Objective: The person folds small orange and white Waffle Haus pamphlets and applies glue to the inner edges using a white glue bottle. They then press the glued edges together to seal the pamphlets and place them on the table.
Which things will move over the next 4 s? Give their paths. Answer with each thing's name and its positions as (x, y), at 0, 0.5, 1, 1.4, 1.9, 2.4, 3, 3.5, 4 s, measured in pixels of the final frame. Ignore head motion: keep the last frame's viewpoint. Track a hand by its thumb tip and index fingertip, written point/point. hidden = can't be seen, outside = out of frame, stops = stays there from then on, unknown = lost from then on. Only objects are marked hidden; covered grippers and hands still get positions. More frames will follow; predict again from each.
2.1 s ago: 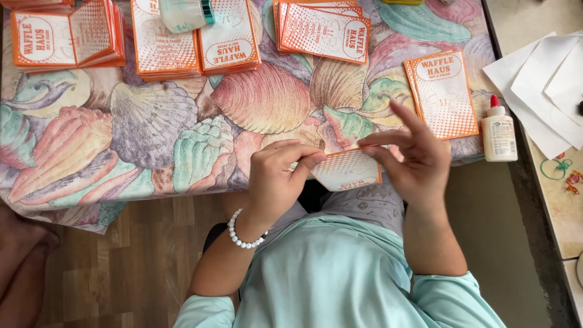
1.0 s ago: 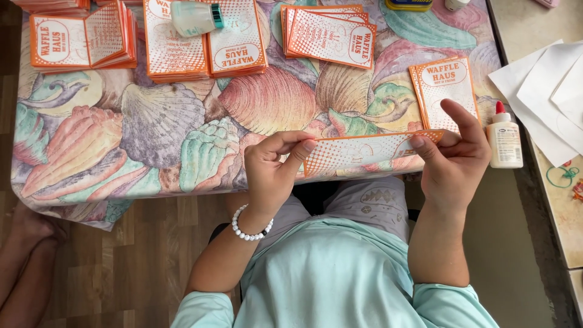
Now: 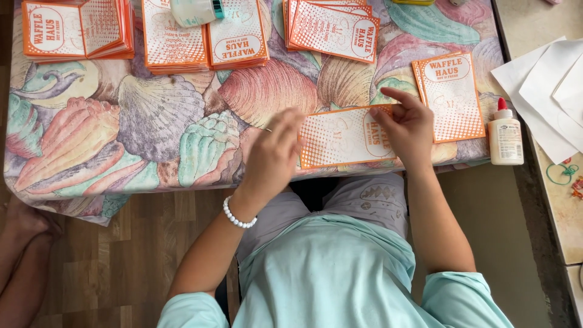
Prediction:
folded orange and white pamphlet: (348, 138) (345, 139) (347, 141) (352, 141) (349, 141) (354, 142) (352, 141) (374, 151) (455, 92)
left hand: (305, 137)/(306, 116) (330, 166)/(316, 129) (332, 164)/(318, 131) (329, 161)/(318, 130) (332, 160)/(319, 130) (330, 159)/(318, 132) (328, 159)/(318, 132) (358, 186)/(342, 164) (400, 114)/(398, 110)
right hand: (374, 113)/(383, 92) (350, 123)/(357, 87) (375, 130)/(363, 104) (396, 131)/(398, 92) (352, 145)/(343, 105) (403, 137)/(403, 96) (384, 133)/(368, 109) (391, 185)/(379, 182) (490, 99)/(503, 73)

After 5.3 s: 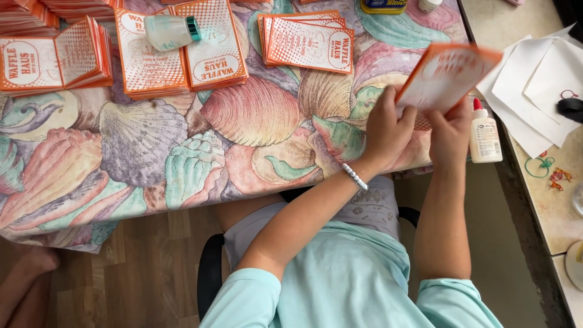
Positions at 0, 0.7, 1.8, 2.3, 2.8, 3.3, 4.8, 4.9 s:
stack of orange and white pamphlets: (446, 78) (412, 42) (404, 33) stops
orange and white Waffle Haus pamphlet: (311, 45) (311, 45) (352, 84) (342, 121) (344, 132) (338, 110) (310, 119) (314, 119)
orange and white Waffle Haus pamphlet: hidden hidden hidden hidden hidden (270, 114) (303, 39) (303, 39)
left hand: (411, 110)/(406, 95) (305, 87)/(306, 4) (332, 129)/(337, 58) (305, 140)/(293, 108) (304, 150)/(296, 127) (261, 138)/(258, 140) (302, 112)/(275, 71) (297, 112)/(277, 69)
right hand: (429, 119)/(442, 88) (424, 51)/(418, 54) (355, 84)/(365, 72) (353, 117)/(363, 106) (354, 126)/(361, 102) (346, 91)/(357, 81) (314, 113)/(340, 75) (316, 110)/(339, 78)

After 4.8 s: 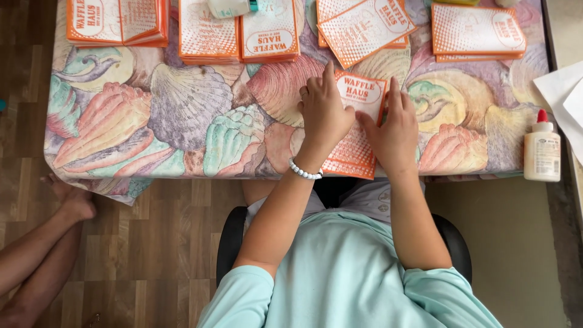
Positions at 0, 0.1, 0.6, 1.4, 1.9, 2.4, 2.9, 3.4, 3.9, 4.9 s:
orange and white Waffle Haus pamphlet: (353, 118) (358, 119) (377, 104) (348, 118) (340, 121) (375, 112) (377, 111) (428, 114) (473, 122) (464, 127)
orange and white Waffle Haus pamphlet: hidden hidden (327, 110) (271, 145) (250, 138) (237, 135) stops
red-orange and white Waffle Haus pamphlet: hidden hidden hidden hidden hidden (342, 128) (342, 128) (356, 129) stops
orange and white Waffle Haus pamphlet: hidden hidden hidden hidden hidden hidden (361, 130) (361, 130) (406, 127) (404, 123)
left hand: (348, 111)/(328, 64) (343, 110)/(330, 63) (351, 116)/(336, 75) (271, 138)/(251, 98) (268, 156)/(276, 128) (283, 174)/(290, 151) (308, 184)/(315, 154) (336, 187)/(340, 156) (383, 200)/(392, 173) (298, 161)/(298, 137)
right hand: (361, 114)/(396, 78) (363, 111)/(396, 81) (370, 106)/(391, 97) (355, 115)/(359, 113) (347, 122)/(350, 117) (394, 113)/(393, 116) (396, 109)/(399, 103) (439, 113)/(445, 129) (478, 119)/(527, 89) (481, 155)/(492, 161)

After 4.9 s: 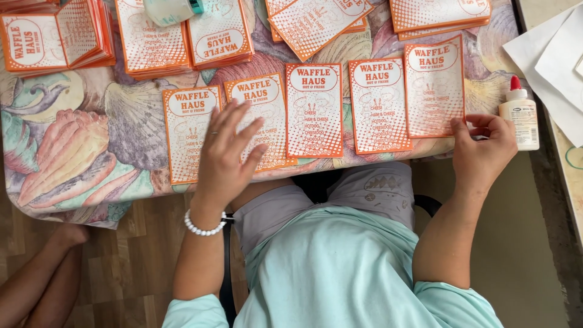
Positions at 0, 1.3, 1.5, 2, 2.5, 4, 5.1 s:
white glue bottle with red tip: (520, 119) (520, 119) (519, 108) (566, 113) hidden (432, 122) (443, 124)
left hand: (268, 145)/(264, 120) (364, 170)/(366, 135) (365, 171)/(371, 139) (370, 174)/(376, 138) (375, 173)/(378, 139) (359, 165)/(379, 141) (358, 167)/(379, 143)
right hand: (457, 116)/(468, 120) (469, 119)/(479, 104) (499, 142)/(510, 98) (554, 119)/outside outside (413, 109)/(425, 98) (423, 110)/(437, 100)

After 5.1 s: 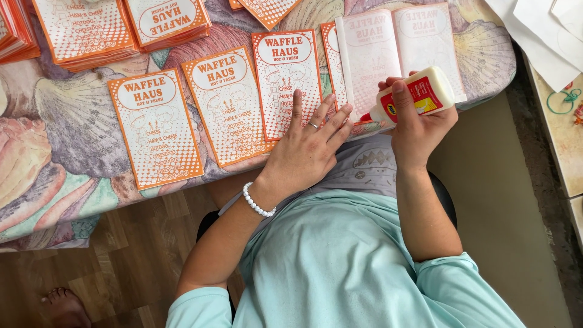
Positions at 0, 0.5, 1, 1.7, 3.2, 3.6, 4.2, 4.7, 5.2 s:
white glue bottle with red tip: (414, 96) (407, 97) (435, 95) (473, 92) (490, 81) (488, 79) (540, 72) (450, 92) (485, 87)
right hand: (393, 83)/(406, 71) (386, 83)/(398, 72) (420, 76)/(428, 76) (468, 69)/(472, 74) (486, 60)/(491, 62) (481, 57)/(485, 62) (544, 51)/(547, 58) (442, 72)/(449, 72) (483, 65)/(491, 69)

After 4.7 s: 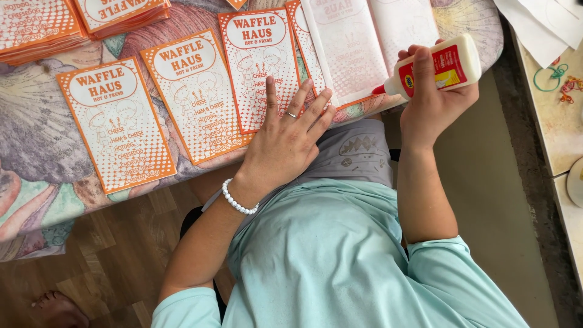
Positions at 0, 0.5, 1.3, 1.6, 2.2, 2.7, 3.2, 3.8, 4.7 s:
white glue bottle with red tip: (435, 68) (471, 61) (441, 69) (400, 71) (378, 65) (368, 53) (357, 42) (345, 11) outside
left hand: (316, 141)/(332, 108) (315, 142)/(333, 109) (313, 142)/(333, 110) (314, 146)/(334, 113) (325, 147)/(338, 122) (322, 155)/(337, 132) (322, 165)/(339, 140) (321, 167)/(338, 144) (325, 181)/(337, 148)
right hand: (425, 47)/(433, 46) (469, 37)/(476, 41) (434, 47)/(441, 50) (379, 52)/(386, 54) (354, 51)/(362, 53) (343, 41)/(351, 47) (334, 29)/(344, 33) outside/(332, 11) outside

